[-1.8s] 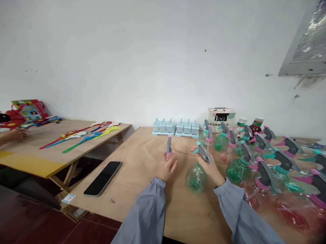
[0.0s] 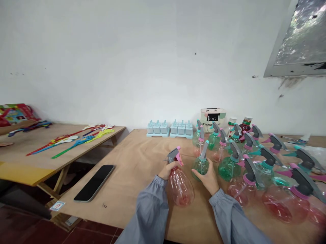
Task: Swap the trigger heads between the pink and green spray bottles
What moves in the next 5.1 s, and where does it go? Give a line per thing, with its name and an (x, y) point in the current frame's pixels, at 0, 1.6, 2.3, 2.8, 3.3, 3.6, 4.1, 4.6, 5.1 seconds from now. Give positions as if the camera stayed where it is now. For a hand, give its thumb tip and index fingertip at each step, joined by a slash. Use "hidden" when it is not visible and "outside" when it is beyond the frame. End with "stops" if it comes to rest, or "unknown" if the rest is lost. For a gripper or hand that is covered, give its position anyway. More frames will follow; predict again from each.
pink spray bottle: (180, 182) (180, 180) (144, 159) (143, 137) (145, 136) stops
green spray bottle: (202, 165) (201, 164) (201, 165) (199, 165) (193, 167) (183, 173) (177, 181) (177, 184) (179, 185)
pink spray bottle: (199, 144) (199, 144) (199, 144) (199, 144) (199, 144) (199, 144) (198, 146) (197, 164) (200, 164)
left hand: (181, 162)/(182, 161) (179, 162)/(179, 161) (149, 156)/(140, 150) (146, 141)/(141, 139) (160, 145)/(154, 137) (190, 167)/(187, 150) (176, 164)/(180, 151) (176, 163)/(184, 160) (179, 164)/(183, 161)
right hand: (193, 169)/(205, 158) (194, 169)/(205, 158) (193, 170)/(205, 157) (193, 172)/(204, 158) (186, 176)/(197, 161) (179, 183)/(188, 164) (193, 148)/(205, 144) (193, 169)/(205, 159) (194, 170)/(205, 161)

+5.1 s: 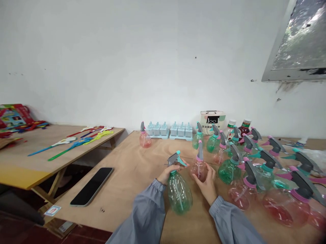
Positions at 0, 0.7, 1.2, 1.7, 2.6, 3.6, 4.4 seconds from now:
green spray bottle: (179, 189) (176, 192) (158, 171) (131, 153) (139, 146) stops
pink spray bottle: (200, 167) (199, 168) (199, 168) (199, 168) (197, 168) (170, 179) (175, 185)
green spray bottle: (197, 138) (197, 138) (197, 138) (197, 138) (197, 138) (197, 136) (202, 169)
left hand: (179, 167)/(182, 164) (176, 172)/(180, 167) (158, 156)/(159, 150) (136, 144)/(132, 142) unknown
right hand: (194, 173)/(204, 164) (194, 173)/(204, 163) (193, 173)/(204, 163) (193, 173)/(204, 163) (190, 175)/(200, 165) (192, 139)/(203, 138) (199, 177)/(208, 167)

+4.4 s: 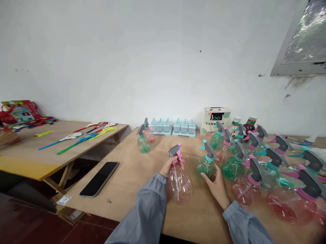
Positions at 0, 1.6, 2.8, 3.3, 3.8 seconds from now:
pink spray bottle: (179, 180) hidden (136, 152) stops
green spray bottle: (206, 165) (206, 166) (200, 169) (186, 172) (187, 181)
right hand: (203, 173)/(212, 163) (202, 172)/(211, 163) (197, 178)/(206, 167) (236, 203)/(258, 201) unknown

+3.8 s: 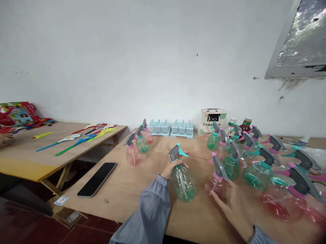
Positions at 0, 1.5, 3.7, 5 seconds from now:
green spray bottle: (183, 180) (186, 182) (121, 166) (121, 166)
pink spray bottle: hidden (207, 166) (190, 172) (186, 176)
green spray bottle: (231, 165) (231, 165) (231, 165) (211, 168)
left hand: (183, 160)/(186, 154) (184, 162)/(186, 158) (193, 157)/(190, 150) (182, 158)/(184, 154)

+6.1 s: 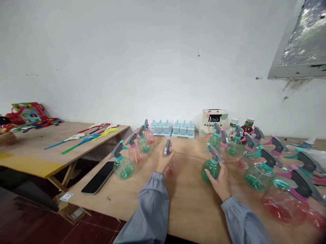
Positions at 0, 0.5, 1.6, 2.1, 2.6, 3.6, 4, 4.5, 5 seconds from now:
pink spray bottle: (169, 163) (163, 154) (159, 132) stops
green spray bottle: (211, 168) (210, 168) (207, 165) (193, 170) (187, 177) (187, 178) (188, 174) (188, 177) (168, 161)
pink spray bottle: (222, 149) (222, 149) (222, 149) (222, 149) (220, 150) (214, 159) stops
left hand: (174, 150)/(171, 143) (169, 156)/(159, 147) (165, 134)/(162, 131) (200, 162)/(192, 148) (186, 159)/(191, 154) (189, 159)/(189, 159) (187, 155)/(187, 155) (190, 160)/(191, 157) (174, 149)/(170, 141)
right hand: (207, 169)/(217, 160) (207, 170)/(217, 160) (203, 170)/(214, 160) (204, 169)/(213, 157) (213, 154)/(227, 148) (208, 164)/(220, 155) stops

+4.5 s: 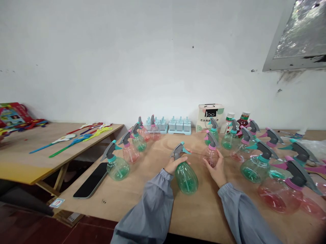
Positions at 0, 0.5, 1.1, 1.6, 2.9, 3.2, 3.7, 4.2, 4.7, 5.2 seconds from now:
green spray bottle: (186, 174) (165, 158) (157, 152) (152, 140) stops
pink spray bottle: (211, 154) (210, 154) (211, 154) (209, 155) (184, 168) (180, 169) (179, 169) (182, 174) (187, 177) (189, 177)
green spray bottle: (212, 132) (212, 132) (212, 132) (212, 132) (212, 132) (212, 134) (211, 142) (211, 161) stops
left hand: (187, 157)/(188, 153) (170, 146)/(166, 138) (161, 152)/(151, 148) (158, 140)/(145, 138) (188, 163)/(184, 145) (185, 161)/(182, 146) (182, 158)/(179, 144) (180, 157)/(184, 149) stops
right hand: (205, 159)/(216, 150) (205, 159)/(217, 150) (205, 159)/(216, 150) (203, 161)/(215, 150) (205, 153)/(213, 147) (206, 136)/(219, 133) (205, 144)/(218, 140) (207, 167)/(217, 156) stops

